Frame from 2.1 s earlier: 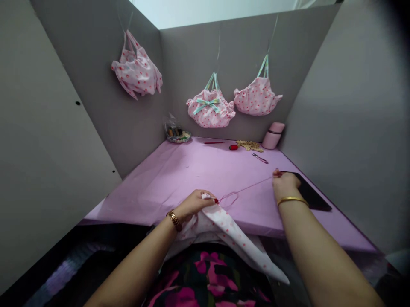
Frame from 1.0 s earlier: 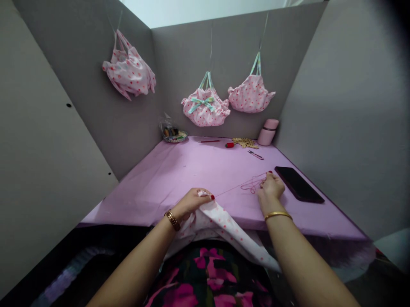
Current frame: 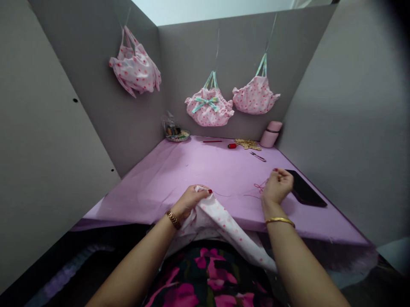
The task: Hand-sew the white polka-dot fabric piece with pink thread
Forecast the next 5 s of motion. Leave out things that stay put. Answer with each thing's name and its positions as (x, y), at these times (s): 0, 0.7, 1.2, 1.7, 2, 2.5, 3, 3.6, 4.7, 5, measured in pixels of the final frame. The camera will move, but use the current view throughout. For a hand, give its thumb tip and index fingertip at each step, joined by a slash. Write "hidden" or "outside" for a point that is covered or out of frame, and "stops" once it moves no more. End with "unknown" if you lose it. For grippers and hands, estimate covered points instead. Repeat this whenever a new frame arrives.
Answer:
right hand: (271, 169)/(268, 170) (219, 199)/(221, 204) (219, 192)/(218, 195) (218, 197)/(213, 198) (218, 196)/(213, 197) (218, 197)/(213, 197) (218, 198)/(213, 199) (218, 197)/(214, 199) stops

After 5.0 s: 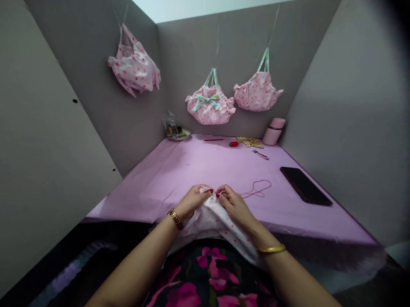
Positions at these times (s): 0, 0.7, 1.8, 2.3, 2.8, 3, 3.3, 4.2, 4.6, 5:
white polka-dot fabric piece: (213, 219) (216, 222) (222, 223) (221, 223) (218, 221) (216, 219) (217, 220) (215, 219) stops
needle with pink thread: (256, 188) (257, 188) (228, 197) (231, 195) (233, 193) (234, 192) (243, 186) stops
right hand: (220, 196)/(217, 195) (218, 196)/(217, 198) (228, 187)/(228, 184) unknown

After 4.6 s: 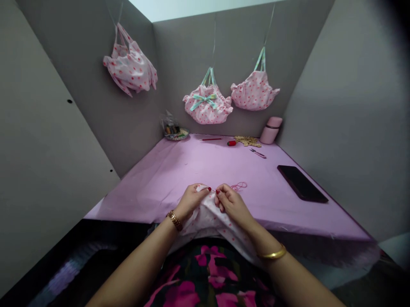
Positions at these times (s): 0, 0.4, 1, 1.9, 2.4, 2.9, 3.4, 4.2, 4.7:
white polka-dot fabric piece: (213, 217) (211, 217) (211, 217) (211, 218) (212, 218) (212, 218) (212, 218) (212, 221) (220, 223)

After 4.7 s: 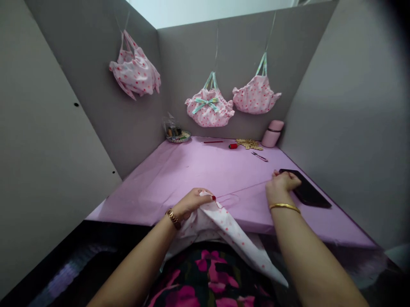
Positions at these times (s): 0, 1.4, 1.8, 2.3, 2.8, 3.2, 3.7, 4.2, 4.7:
needle with pink thread: hidden (215, 196) (219, 201) (223, 207) (256, 181) (249, 188) (247, 186) (245, 183) (247, 191)

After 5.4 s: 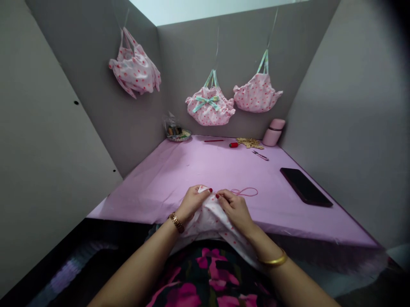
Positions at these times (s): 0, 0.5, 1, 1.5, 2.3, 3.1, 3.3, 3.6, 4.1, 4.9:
needle with pink thread: (245, 192) (244, 191) (244, 192) (244, 191) (243, 192) (244, 193) (244, 192) (244, 192) (249, 193) (223, 200)
right hand: (219, 196)/(214, 198) (218, 196)/(212, 195) (218, 197)/(213, 195) (218, 197)/(213, 197) (218, 197)/(213, 196) (218, 196)/(214, 198) (219, 197)/(216, 199) (218, 198)/(217, 197) (215, 187)/(215, 190) (220, 189)/(219, 188)

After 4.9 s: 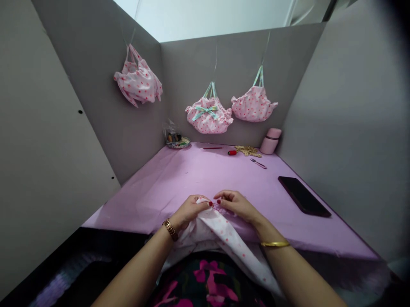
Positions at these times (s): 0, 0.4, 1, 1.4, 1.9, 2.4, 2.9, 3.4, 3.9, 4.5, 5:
needle with pink thread: (222, 209) (225, 201) (249, 192) (249, 191) (248, 193) stops
right hand: (218, 198)/(217, 197) (230, 186)/(230, 189) (219, 202)/(220, 202) (223, 194)/(225, 199) (212, 207)/(217, 215) (218, 202)/(216, 206) (218, 205)/(215, 207) (216, 206)/(210, 205) (216, 206)/(211, 199) (217, 207)/(210, 205) (217, 206)/(211, 206)

